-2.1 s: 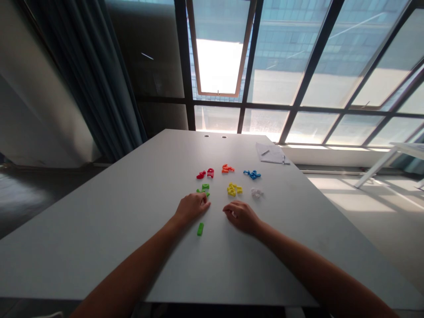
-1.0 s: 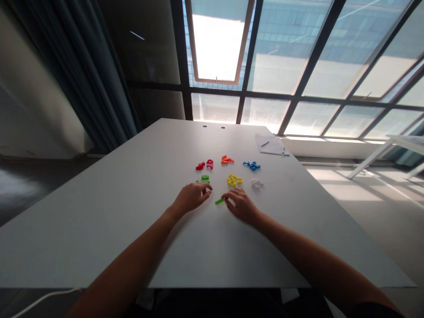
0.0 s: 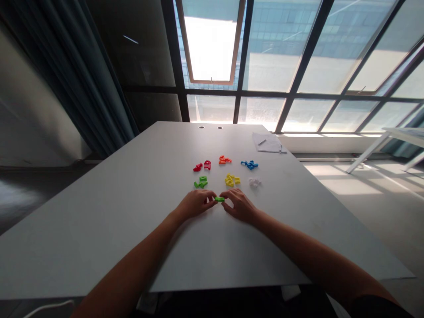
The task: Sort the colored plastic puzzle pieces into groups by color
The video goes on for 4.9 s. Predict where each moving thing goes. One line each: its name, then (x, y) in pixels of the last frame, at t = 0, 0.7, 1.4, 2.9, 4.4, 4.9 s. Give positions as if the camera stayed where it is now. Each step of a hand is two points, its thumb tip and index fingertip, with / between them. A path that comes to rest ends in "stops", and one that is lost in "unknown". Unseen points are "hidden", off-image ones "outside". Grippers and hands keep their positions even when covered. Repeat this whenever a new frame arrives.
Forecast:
green rectangular puzzle piece: (219, 200) (220, 193) (219, 194) (190, 181) (197, 181) (197, 181)
left hand: (217, 202)/(216, 201) (215, 196)/(215, 193) (215, 196)/(216, 193) (189, 183)/(186, 184) (183, 170)/(179, 181) (186, 171)/(183, 181)
right hand: (223, 203)/(220, 199) (224, 198)/(224, 194) (224, 199)/(224, 198) (226, 198)/(221, 197) (222, 198)/(228, 206) (225, 197)/(236, 207)

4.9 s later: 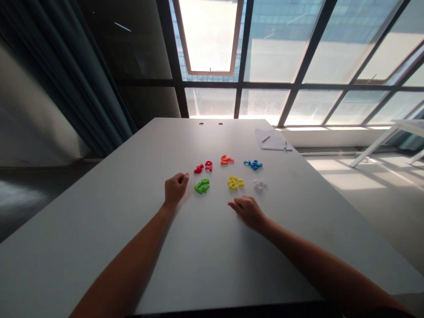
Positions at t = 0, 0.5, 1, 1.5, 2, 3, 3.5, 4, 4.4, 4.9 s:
pile of green puzzle pieces: (203, 186) (203, 186) (203, 186) (203, 186) (203, 186) (203, 186) (203, 186) (214, 184) (211, 189) (211, 189)
pile of red puzzle pieces: (204, 167) (204, 167) (204, 167) (204, 167) (204, 167) (204, 167) (204, 167) (204, 167) (207, 165) (221, 160)
pile of blue puzzle pieces: (254, 164) (254, 164) (254, 164) (254, 164) (254, 164) (254, 164) (254, 164) (254, 164) (250, 163) (237, 164)
pile of white puzzle pieces: (260, 185) (260, 185) (260, 185) (260, 185) (260, 185) (260, 185) (256, 185) (242, 185) (244, 189) (244, 189)
left hand: (186, 175)/(182, 185) (184, 174)/(181, 185) (188, 177)/(184, 187) (192, 178)/(187, 188) (193, 178)/(188, 188) (225, 231)/(226, 202) (207, 195)/(209, 189) (221, 190)/(218, 171) (211, 168)/(207, 157) (226, 163)/(227, 154)
right hand: (228, 203)/(240, 212) (234, 197)/(236, 204) (241, 187)/(245, 198) (311, 178)/(331, 166) (303, 169)/(300, 170) (228, 231)/(225, 202) (256, 180)/(257, 172) (242, 188)/(244, 170) (245, 163)/(248, 155) (232, 166)/(232, 158)

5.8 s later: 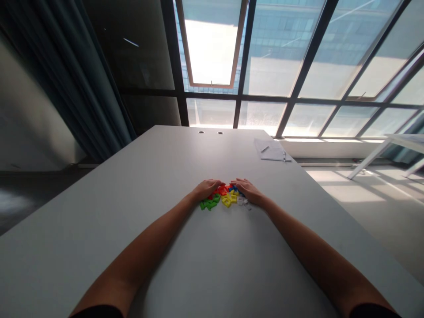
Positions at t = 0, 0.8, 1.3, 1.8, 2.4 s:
pile of green puzzle pieces: (210, 203) (208, 218) (210, 217) (208, 218) (205, 215)
pile of red puzzle pieces: (215, 193) (210, 203) (210, 196) (209, 190) (207, 198)
pile of orange puzzle pieces: (223, 189) (221, 200) stops
pile of yellow puzzle pieces: (229, 199) (228, 213) (228, 212) (229, 213) (227, 208)
pile of white puzzle pieces: (244, 201) (236, 226) (238, 223) (237, 228) (234, 228)
left hand: (221, 181)/(226, 186) (218, 194)/(224, 188) (215, 195)/(221, 191) (215, 194)/(220, 194) (212, 183)/(218, 188)
right hand: (236, 183)/(229, 184) (231, 208)/(229, 187) (234, 222)/(230, 194) (232, 224)/(226, 194) (232, 210)/(230, 186)

